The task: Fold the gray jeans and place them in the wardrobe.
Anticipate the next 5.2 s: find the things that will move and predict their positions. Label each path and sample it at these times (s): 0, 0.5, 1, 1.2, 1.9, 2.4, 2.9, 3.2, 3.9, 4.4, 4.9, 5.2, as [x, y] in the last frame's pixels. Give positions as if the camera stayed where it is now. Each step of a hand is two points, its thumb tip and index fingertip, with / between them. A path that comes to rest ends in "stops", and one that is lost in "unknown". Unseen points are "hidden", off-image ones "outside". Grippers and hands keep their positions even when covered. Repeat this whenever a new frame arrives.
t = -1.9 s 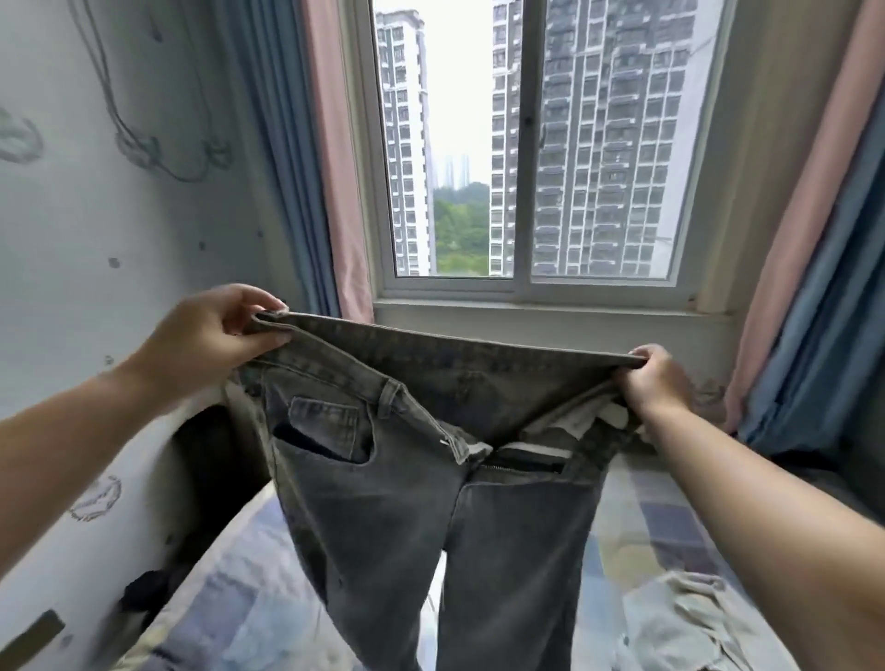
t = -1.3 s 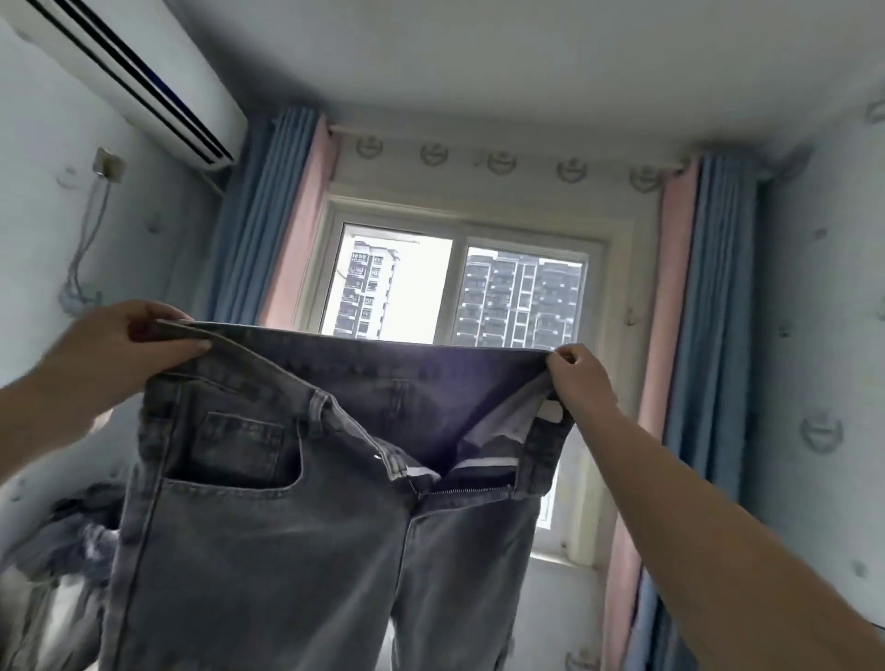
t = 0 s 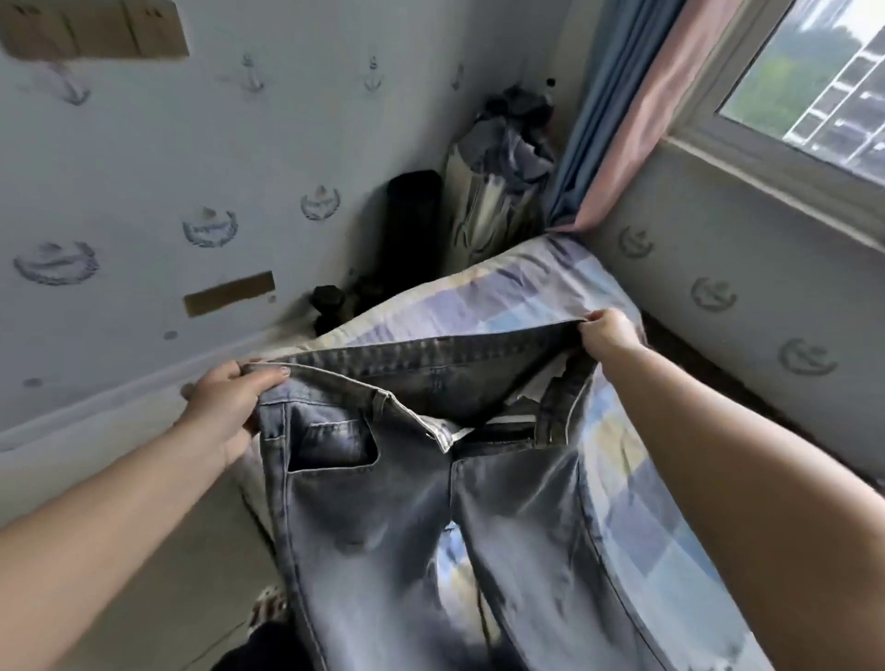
gray jeans: [436, 512] [372, 501] [379, 518] [377, 510] [402, 534] [402, 534] [438, 556] [437, 592] [481, 635] [422, 554] [422, 554] [418, 525]
left hand: [286, 376]/[276, 369] [228, 343]/[218, 338] [326, 375]/[326, 361] [317, 375]/[318, 364] [409, 455]/[420, 448] outside outside outside outside [430, 639]/[436, 631] [277, 497]/[280, 498] [259, 469]/[250, 474]
right hand: [585, 327]/[575, 330] [387, 303]/[396, 295] [342, 375]/[360, 372] [315, 381]/[331, 367] [463, 523]/[468, 514] outside outside outside outside outside [305, 569]/[297, 568] [288, 528]/[277, 543]

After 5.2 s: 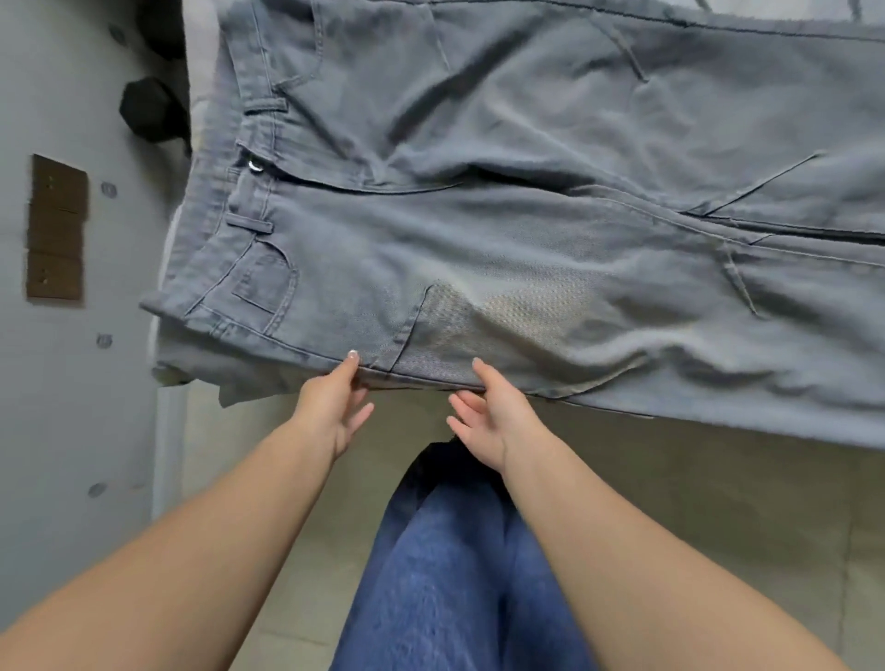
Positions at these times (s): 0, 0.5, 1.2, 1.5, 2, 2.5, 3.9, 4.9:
gray jeans: [553, 208] [553, 204] [529, 167] [529, 168] [545, 177] [545, 177] [643, 79] [597, 186]
left hand: [357, 353]/[356, 363] [287, 321]/[284, 317] outside outside [424, 20]/[425, 12] [754, 307]/[732, 299] outside outside
right hand: [467, 363]/[468, 380] [483, 360]/[477, 374] outside outside [625, 53]/[614, 42] outside outside outside

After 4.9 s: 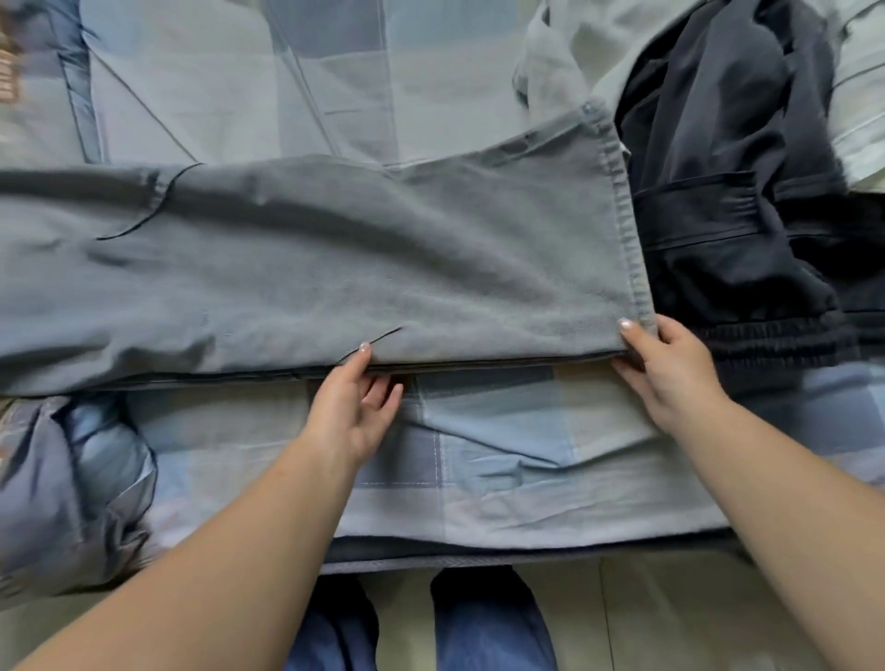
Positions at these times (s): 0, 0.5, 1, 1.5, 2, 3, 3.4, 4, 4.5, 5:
gray jeans: [318, 270] [312, 253] [312, 253] [292, 260] [305, 291] [315, 318] [275, 326] [268, 267] [349, 288] [382, 280]
left hand: [376, 348]/[377, 348] [168, 409]/[154, 365] outside outside outside outside outside outside [337, 379]/[389, 293] [554, 326]/[613, 264]
right hand: [617, 321]/[617, 310] [246, 402]/[263, 386] [32, 355]/[41, 365] outside [8, 447]/outside outside outside outside [400, 199]/[384, 153] [629, 191]/[616, 163]

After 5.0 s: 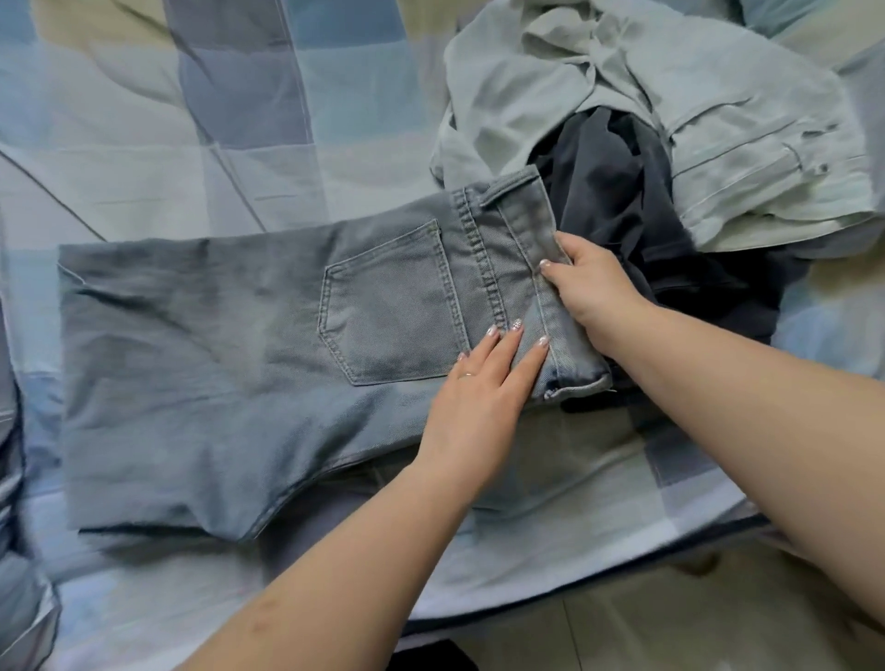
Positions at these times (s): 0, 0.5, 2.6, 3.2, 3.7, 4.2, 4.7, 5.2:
gray jeans: [318, 346] [318, 350] [454, 318] [455, 322] [402, 450] [342, 541] [312, 570] [312, 547]
left hand: [495, 383]/[536, 325] [305, 442]/[306, 376] [570, 343]/[531, 277] [385, 346]/[370, 347] [323, 495]/[317, 468] [243, 521]/[249, 501] [242, 519]/[226, 478] [245, 521]/[223, 474]
right hand: [540, 263]/[526, 240] [412, 326]/[426, 268] [494, 467]/[467, 459] [548, 352]/[550, 374] [502, 475]/[490, 479] [410, 451]/[440, 413] [155, 457]/[186, 445] [169, 438]/[198, 426]

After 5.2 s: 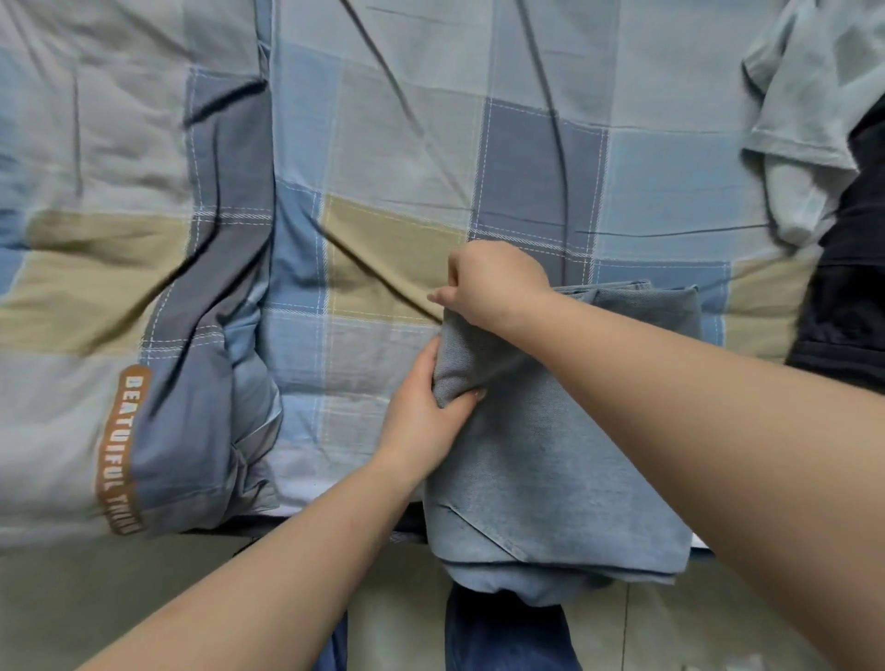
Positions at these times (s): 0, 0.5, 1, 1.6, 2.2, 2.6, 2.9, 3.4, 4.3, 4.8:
gray jeans: [560, 436] [558, 429] [583, 421] [586, 414] [592, 416] [695, 483] outside hidden hidden hidden
left hand: [482, 390]/[464, 340] [479, 374]/[462, 359] [455, 325]/[405, 285] [475, 270]/[454, 306] [456, 408]/[429, 386] [504, 404]/[496, 393] [811, 511]/[730, 461] unknown
right hand: [426, 289]/[450, 285] [519, 179]/[519, 195] [639, 294]/[657, 290] [639, 250]/[631, 284] [621, 402]/[631, 358] [690, 464]/[689, 422] outside unknown

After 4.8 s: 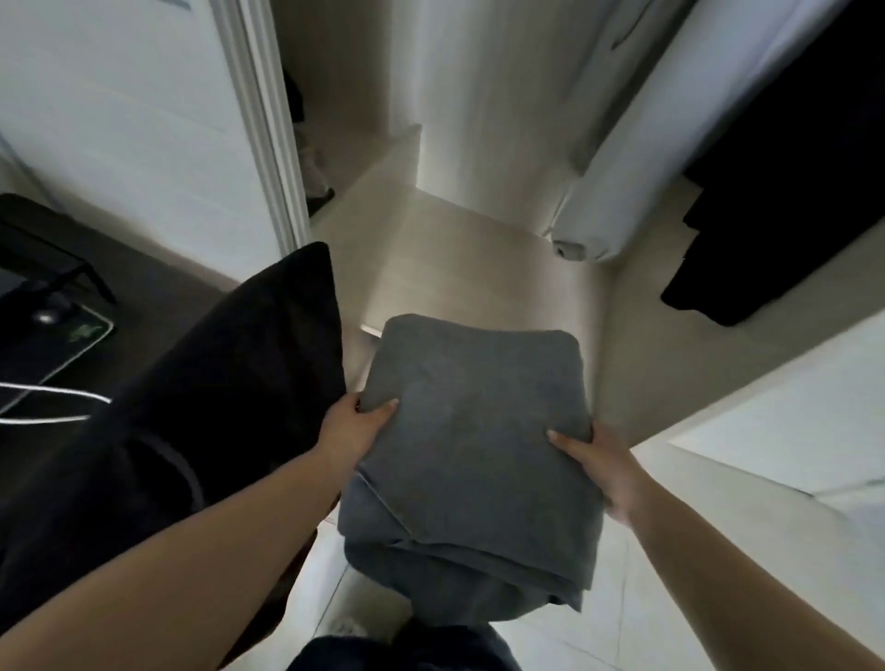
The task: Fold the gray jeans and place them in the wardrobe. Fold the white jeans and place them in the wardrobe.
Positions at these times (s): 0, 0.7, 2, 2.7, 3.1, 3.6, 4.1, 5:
gray jeans: [474, 463] [474, 317] [441, 249] [445, 229] [453, 220] [453, 220] [453, 220] hidden
left hand: [397, 396]/[384, 398] [419, 276]/[414, 279] [424, 244]/[414, 237] [429, 226]/[422, 216] [423, 220]/[422, 217] [381, 154]/[381, 143] [128, 295]/[113, 265] unknown
right hand: [543, 431]/[549, 417] [531, 316]/[525, 311] [457, 261]/[464, 253] [461, 235]/[469, 226] [461, 213]/[458, 209] [417, 134]/[412, 111] [196, 224]/[164, 199] unknown

